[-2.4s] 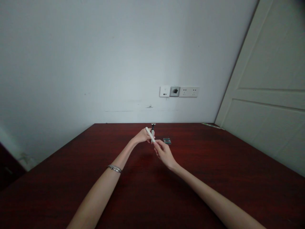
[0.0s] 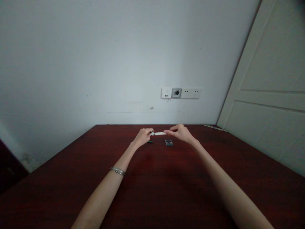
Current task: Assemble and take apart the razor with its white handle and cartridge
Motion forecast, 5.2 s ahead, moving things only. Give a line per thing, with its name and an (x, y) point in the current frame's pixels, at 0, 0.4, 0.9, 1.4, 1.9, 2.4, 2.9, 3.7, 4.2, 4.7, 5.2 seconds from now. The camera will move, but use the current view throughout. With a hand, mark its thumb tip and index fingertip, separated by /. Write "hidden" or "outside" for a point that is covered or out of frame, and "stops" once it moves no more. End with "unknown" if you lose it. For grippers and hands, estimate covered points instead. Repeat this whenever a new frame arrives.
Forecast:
white and black razor handle: (152, 132) (152, 132) (152, 133) (152, 133) (152, 133) (151, 133) (150, 135) (155, 142) (155, 142) (154, 137) (154, 135)
white toothbrush with dark bristles: (163, 134) (159, 134) (159, 134) (158, 135) (158, 136) (158, 134) (167, 131) (163, 130) (162, 130) (168, 126) (161, 134)
left hand: (149, 134)/(155, 134) (150, 134)/(156, 133) (149, 134)/(155, 133) (149, 135)/(155, 134) (150, 135)/(155, 134) (149, 135)/(155, 134) (152, 140)/(153, 138) (157, 148)/(158, 146) (157, 147)/(159, 146) (158, 142)/(157, 140) (157, 141)/(157, 138)
right hand: (166, 131)/(171, 137) (163, 132)/(168, 138) (163, 132)/(168, 136) (163, 132)/(167, 137) (162, 133)/(168, 138) (162, 132)/(168, 137) (170, 131)/(175, 136) (166, 129)/(171, 135) (165, 130)/(170, 135) (170, 127)/(170, 133) (160, 134)/(159, 137)

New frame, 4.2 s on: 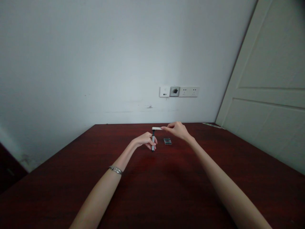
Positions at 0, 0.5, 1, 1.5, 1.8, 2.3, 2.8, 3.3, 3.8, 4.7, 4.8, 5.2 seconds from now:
white and black razor handle: (153, 140) (152, 135) (152, 134) (152, 134) (152, 134) (152, 135) (152, 135) (151, 132) (150, 129) (152, 130) (150, 130) (149, 129)
white toothbrush with dark bristles: (160, 128) (166, 124) (159, 133) (159, 136) (159, 135) (158, 137) (157, 135) (158, 133) stops
left hand: (156, 146)/(157, 144) (156, 141)/(156, 138) (155, 139)/(155, 136) (154, 139)/(155, 137) (155, 139)/(155, 136) (154, 139)/(154, 137) (154, 139)/(154, 137) (153, 136)/(154, 134) (148, 130)/(154, 129) (151, 130)/(154, 130) (148, 129)/(153, 129) (146, 128)/(151, 128)
right hand: (163, 128)/(168, 133) (168, 125)/(168, 131) (158, 132)/(157, 135) (158, 133)/(157, 136) (158, 134)/(157, 137) (157, 134)/(156, 139) (156, 134)/(156, 138) (158, 134)/(157, 137) (162, 132)/(166, 138) (159, 134)/(164, 138) (162, 132)/(166, 137) (160, 132)/(164, 137)

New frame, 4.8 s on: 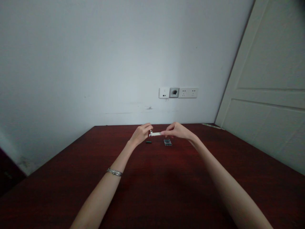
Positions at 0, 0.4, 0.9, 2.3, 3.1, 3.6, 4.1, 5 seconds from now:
white toothbrush with dark bristles: (159, 134) (157, 133) (162, 133) (161, 125) (165, 122) (162, 126) (160, 127) (158, 132)
left hand: (148, 130)/(153, 130) (146, 129)/(151, 129) (146, 130)/(151, 130) (160, 139)/(158, 137) (158, 136)/(155, 134) (154, 136)/(154, 134) (153, 134)/(152, 132) (152, 136)/(152, 134)
right hand: (163, 134)/(167, 138) (160, 133)/(165, 138) (164, 133)/(169, 137) (165, 125)/(169, 130) (168, 122)/(172, 128) (160, 124)/(160, 126) (158, 126)/(157, 128) (155, 128)/(156, 131)

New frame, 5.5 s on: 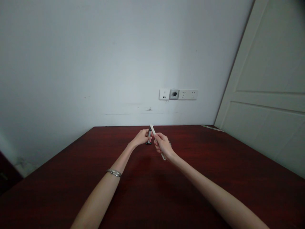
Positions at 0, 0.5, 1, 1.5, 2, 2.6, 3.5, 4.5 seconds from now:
white toothbrush with dark bristles: (156, 137) (157, 137) (158, 133) (159, 131) (158, 131) (161, 124) (165, 121) (161, 125)
left hand: (151, 139)/(152, 136) (151, 138)/(151, 136) (149, 132)/(155, 130) (148, 131)/(153, 130) (148, 131)/(154, 130) (159, 138)/(158, 134) (158, 136)/(157, 131) (158, 134)/(156, 131)
right hand: (154, 133)/(153, 136) (156, 134)/(154, 137) (161, 133)/(166, 138) (162, 131)/(167, 136) (162, 130)/(166, 136) (163, 123)/(167, 129) (166, 121)/(163, 118) (161, 125)/(156, 120)

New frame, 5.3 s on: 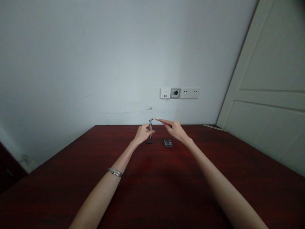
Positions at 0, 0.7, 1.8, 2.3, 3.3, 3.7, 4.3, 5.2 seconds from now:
white toothbrush with dark bristles: (162, 122) (163, 123) (168, 128) (167, 129) (161, 152) stops
right hand: (164, 124)/(158, 119) (163, 124)/(159, 119) (166, 128)/(165, 130) (164, 128)/(163, 124) (159, 148)/(160, 149) (158, 148)/(159, 148) (170, 139)/(168, 138) (169, 141)/(168, 141)

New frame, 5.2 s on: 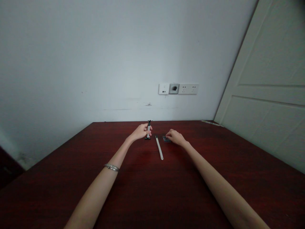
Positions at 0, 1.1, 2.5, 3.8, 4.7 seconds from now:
right hand: (167, 137)/(166, 137) (167, 137)/(166, 137) (167, 136)/(166, 137) (165, 129)/(164, 131) (157, 125)/(156, 128)

